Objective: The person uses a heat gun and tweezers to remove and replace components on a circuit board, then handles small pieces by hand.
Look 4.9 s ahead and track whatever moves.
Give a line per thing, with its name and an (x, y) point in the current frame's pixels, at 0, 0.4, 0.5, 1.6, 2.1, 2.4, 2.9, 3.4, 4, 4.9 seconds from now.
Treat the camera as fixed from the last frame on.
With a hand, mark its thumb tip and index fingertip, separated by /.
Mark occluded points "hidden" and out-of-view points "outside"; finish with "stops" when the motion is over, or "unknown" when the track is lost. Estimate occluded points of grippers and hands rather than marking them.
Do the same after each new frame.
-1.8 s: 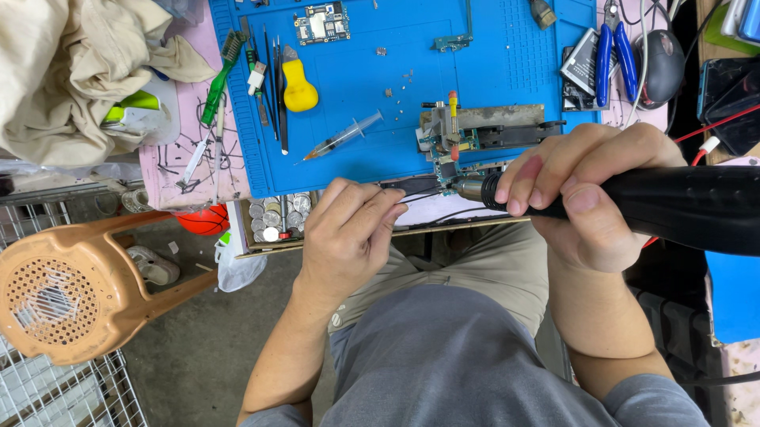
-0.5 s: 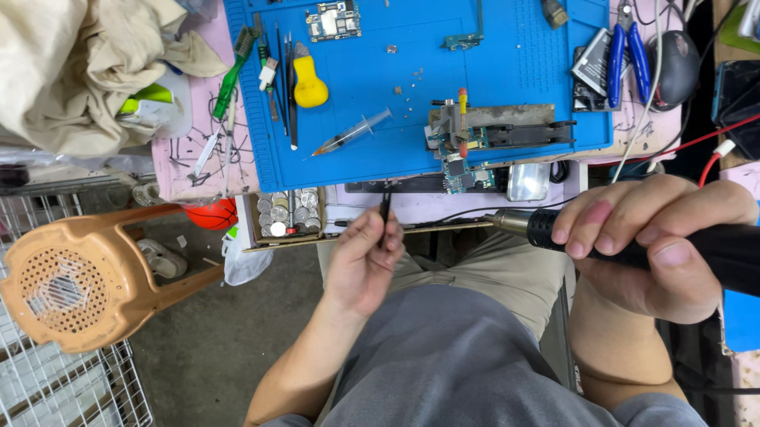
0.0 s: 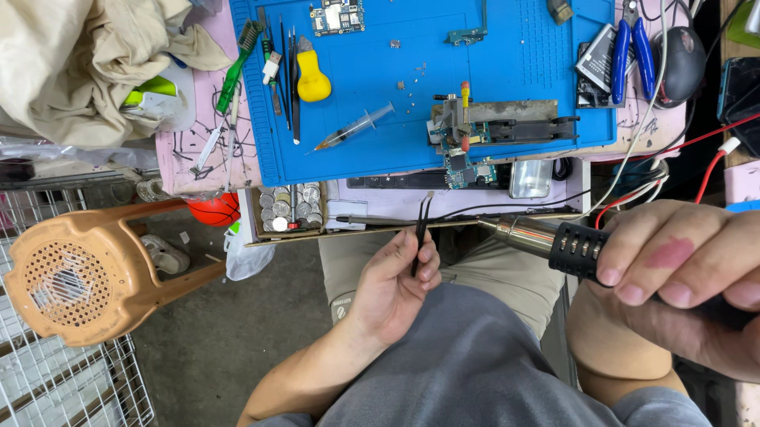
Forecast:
black heat gun with metal nozzle: (647, 267) (648, 264) (649, 263) (576, 252) (563, 255) (562, 250) (569, 250) (567, 251) (562, 252) (561, 248)
black curved-tip tweezers: (420, 231) (399, 208) (389, 209) (343, 200) (377, 208) (381, 204) (336, 163) (339, 155) (347, 148) (351, 169)
tiny square chip: (430, 193) (402, 163) (395, 166) (363, 173) (376, 164) (380, 162) (380, 162) (380, 162) (380, 162) (386, 156)
left hand: (406, 236)/(423, 242) (390, 212)/(406, 214) (379, 210)/(393, 212) (340, 207)/(341, 202) (367, 212)/(382, 211) (366, 214)/(387, 215) (327, 168)/(324, 157) (332, 160)/(330, 148) (339, 153)/(340, 140) (343, 174)/(342, 170)
right hand: outside/(731, 288) (749, 312)/(709, 279) (734, 305)/(707, 275) (630, 253)/(579, 251) (599, 253)/(567, 248) (601, 248)/(569, 243) (610, 248)/(575, 241) (609, 247)/(574, 241) (602, 246)/(566, 242) (599, 243)/(564, 239)

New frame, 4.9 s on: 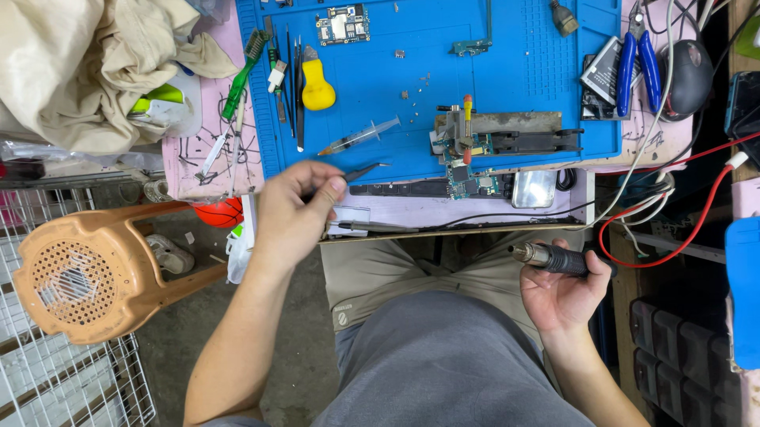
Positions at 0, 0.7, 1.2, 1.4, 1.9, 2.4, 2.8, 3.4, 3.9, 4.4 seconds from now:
black curved-tip tweezers: (349, 178) (416, 244) (421, 248) (419, 248) (421, 247) (426, 250) (426, 250) (404, 210) (401, 204) (380, 208)
tiny square chip: (384, 165) (446, 227) (450, 230) (447, 230) (453, 234) (463, 243) (464, 244) (407, 171) (397, 160) (403, 158)
left hand: (340, 183)/(340, 178) (399, 240)/(418, 238) (407, 247)/(429, 247) (405, 245)/(427, 246) (405, 248)/(425, 244) (410, 248)/(426, 245) (411, 249)/(427, 244) (393, 217)/(405, 222) (392, 210)/(406, 212) (374, 213)/(383, 211)

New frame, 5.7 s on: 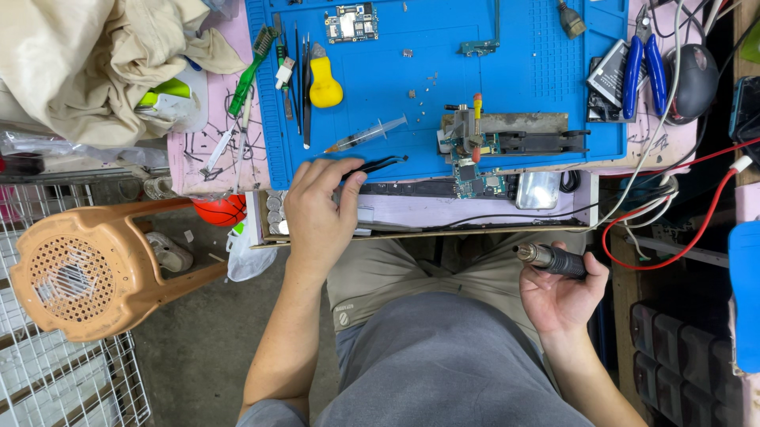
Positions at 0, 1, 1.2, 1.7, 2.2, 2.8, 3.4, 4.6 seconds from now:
black curved-tip tweezers: (366, 168) (370, 167) (371, 167) (373, 168) (380, 169) (377, 172) (378, 170) (389, 185)
left hand: (363, 174)/(358, 163) (370, 174)/(367, 161) (372, 176)/(369, 161) (370, 177)/(367, 163) (376, 179)/(373, 164) (377, 179)/(374, 165) (375, 177)/(370, 164) (386, 196)/(382, 179)

